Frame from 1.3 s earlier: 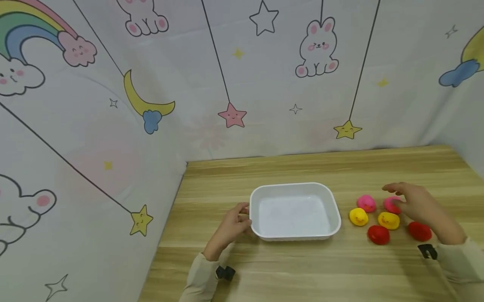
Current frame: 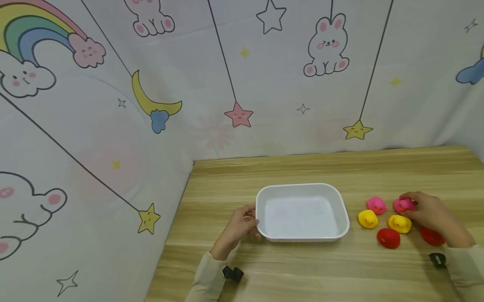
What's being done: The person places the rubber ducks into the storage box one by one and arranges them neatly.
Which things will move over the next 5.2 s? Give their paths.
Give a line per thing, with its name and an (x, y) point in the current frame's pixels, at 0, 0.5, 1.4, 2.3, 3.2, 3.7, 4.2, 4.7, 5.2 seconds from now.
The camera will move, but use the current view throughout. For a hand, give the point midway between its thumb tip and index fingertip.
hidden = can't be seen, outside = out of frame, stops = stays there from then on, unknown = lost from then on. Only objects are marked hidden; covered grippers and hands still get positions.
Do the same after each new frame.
pink rubber duck: (404, 206) (403, 202) (383, 194) (357, 193) (331, 188) (312, 192) (298, 195) (284, 194) (274, 199)
right hand: (396, 205) (395, 200) (376, 194) (351, 192) (324, 188) (307, 191) (293, 193) (278, 195) (267, 199)

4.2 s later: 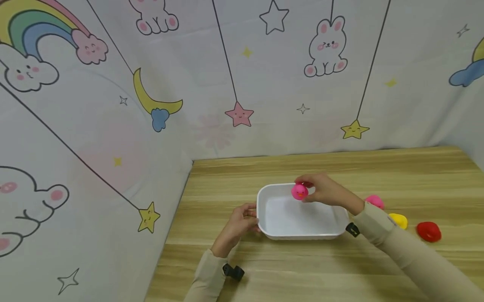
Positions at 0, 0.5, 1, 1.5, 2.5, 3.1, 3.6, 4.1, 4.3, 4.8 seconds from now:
pink rubber duck: (299, 192) (286, 191) (276, 196) (273, 204) stops
right hand: (293, 191) (280, 192) (269, 196) (268, 204) (268, 206) (269, 204) (274, 200) (289, 196) (299, 193) (324, 188)

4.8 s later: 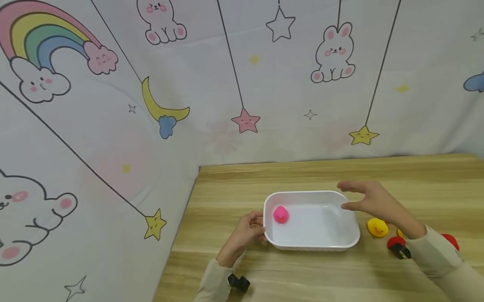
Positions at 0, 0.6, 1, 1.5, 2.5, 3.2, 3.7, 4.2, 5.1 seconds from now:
pink rubber duck: (386, 213) (386, 213) (386, 213) (386, 213) (385, 212) (387, 200) (378, 194) (359, 189) (327, 194)
right hand: (333, 195) (363, 191) (383, 200) (380, 209) (377, 211) (379, 200) (370, 193) (352, 189) (320, 193)

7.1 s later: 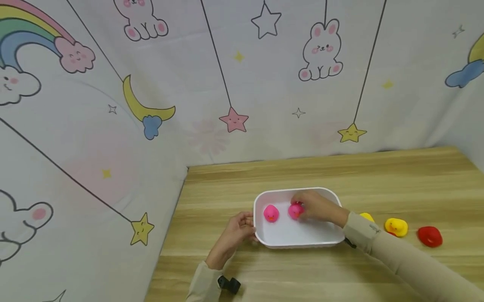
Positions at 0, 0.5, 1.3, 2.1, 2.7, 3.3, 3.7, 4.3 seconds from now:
right hand: (289, 211) (288, 211) (296, 210) (318, 207) (346, 204) (360, 216) (357, 220) (356, 219)

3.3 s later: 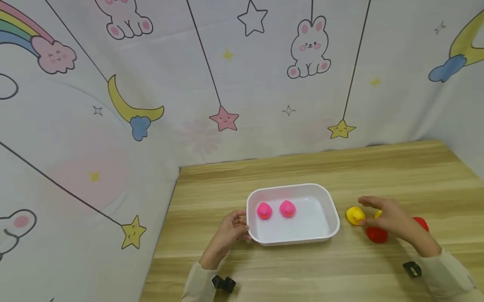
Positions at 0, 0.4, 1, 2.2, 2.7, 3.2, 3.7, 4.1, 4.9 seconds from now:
yellow rubber duck: (355, 216) (356, 216) (354, 215) (351, 207) (344, 202) (331, 199) (318, 199) (311, 201) (306, 206)
right hand: (350, 211) (347, 215) (346, 214) (344, 203) (337, 199) (325, 197) (312, 198) (304, 199) (299, 204)

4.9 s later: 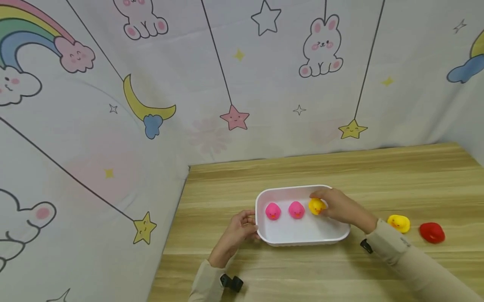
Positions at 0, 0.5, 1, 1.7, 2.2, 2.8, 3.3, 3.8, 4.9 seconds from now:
yellow rubber duck: (399, 223) (399, 223) (399, 223) (399, 223) (399, 223) (399, 223) (399, 223) (401, 223) (398, 208)
right hand: (310, 204) (311, 205) (313, 205) (325, 191) (351, 199) (377, 215) (390, 218) (391, 221) (388, 206)

